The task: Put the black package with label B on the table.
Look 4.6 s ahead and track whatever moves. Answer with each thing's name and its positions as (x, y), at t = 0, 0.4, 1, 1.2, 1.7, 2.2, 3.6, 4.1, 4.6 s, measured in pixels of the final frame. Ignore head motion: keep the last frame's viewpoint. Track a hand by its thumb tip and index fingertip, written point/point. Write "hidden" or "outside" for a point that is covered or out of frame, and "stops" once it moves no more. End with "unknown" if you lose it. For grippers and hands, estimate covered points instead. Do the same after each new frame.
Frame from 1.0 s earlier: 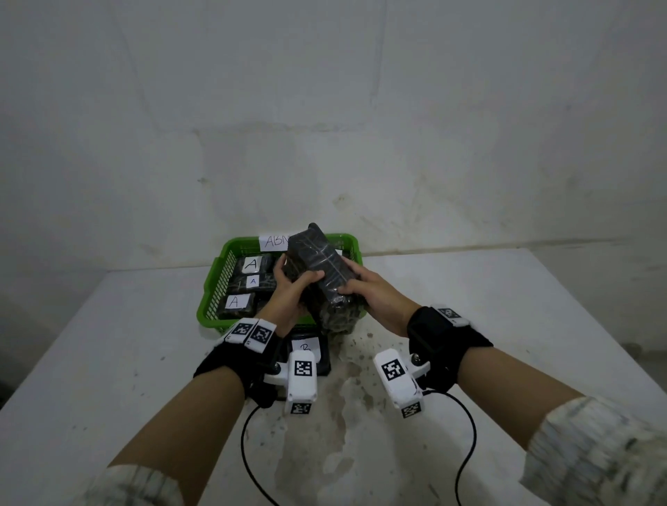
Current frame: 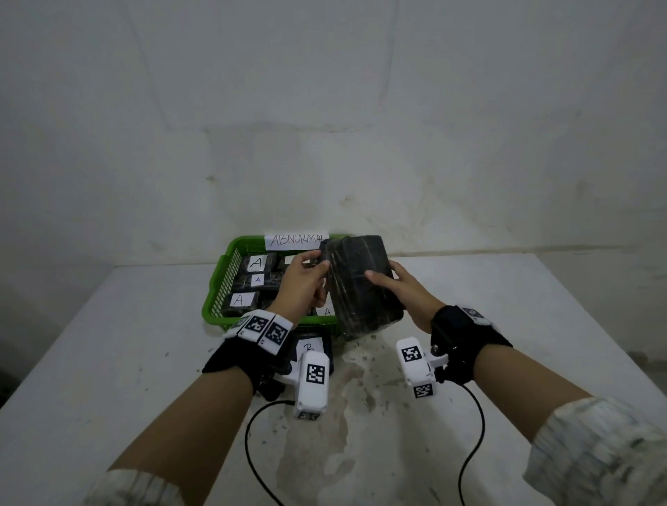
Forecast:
large black wrapped package labeled B: (362, 284) (365, 303) (358, 296) (352, 291) (352, 279) (356, 273) (335, 268) (338, 261) (342, 279)
left hand: (327, 262)/(321, 254) (347, 276)/(339, 260) (354, 274)/(353, 245) (350, 273)/(345, 245) (348, 280)/(338, 241) (350, 282)/(341, 247) (291, 241)/(329, 248) (334, 266)/(336, 255) (339, 269)/(336, 260)
right hand: (366, 274)/(372, 265) (358, 263)/(370, 261) (356, 272)/(354, 267) (349, 283)/(352, 264) (348, 283)/(357, 255) (353, 274)/(360, 257) (341, 291)/(353, 261) (352, 256)/(351, 247) (341, 276)/(346, 262)

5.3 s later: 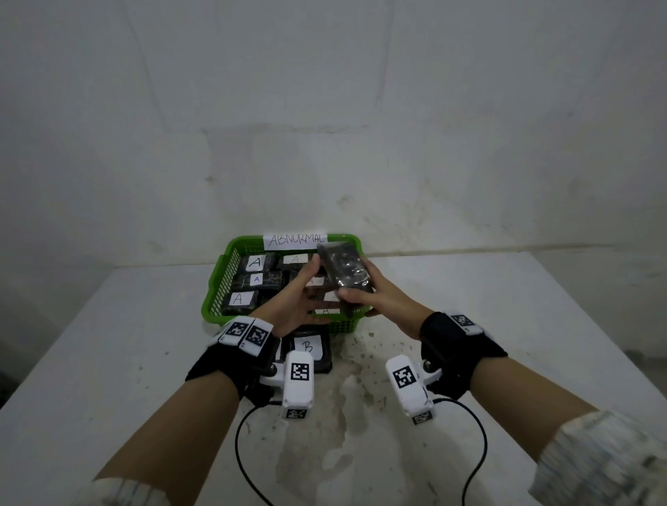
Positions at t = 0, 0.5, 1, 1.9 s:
large black wrapped package labeled B: (346, 273) (348, 273) (352, 333) (334, 393)
left hand: (321, 257)/(339, 264) (312, 274)/(295, 265) (339, 308)/(326, 268) (281, 403)/(280, 404)
right hand: (340, 292)/(350, 253) (382, 276)/(382, 268) (346, 300)/(352, 288) (369, 390)/(379, 395)

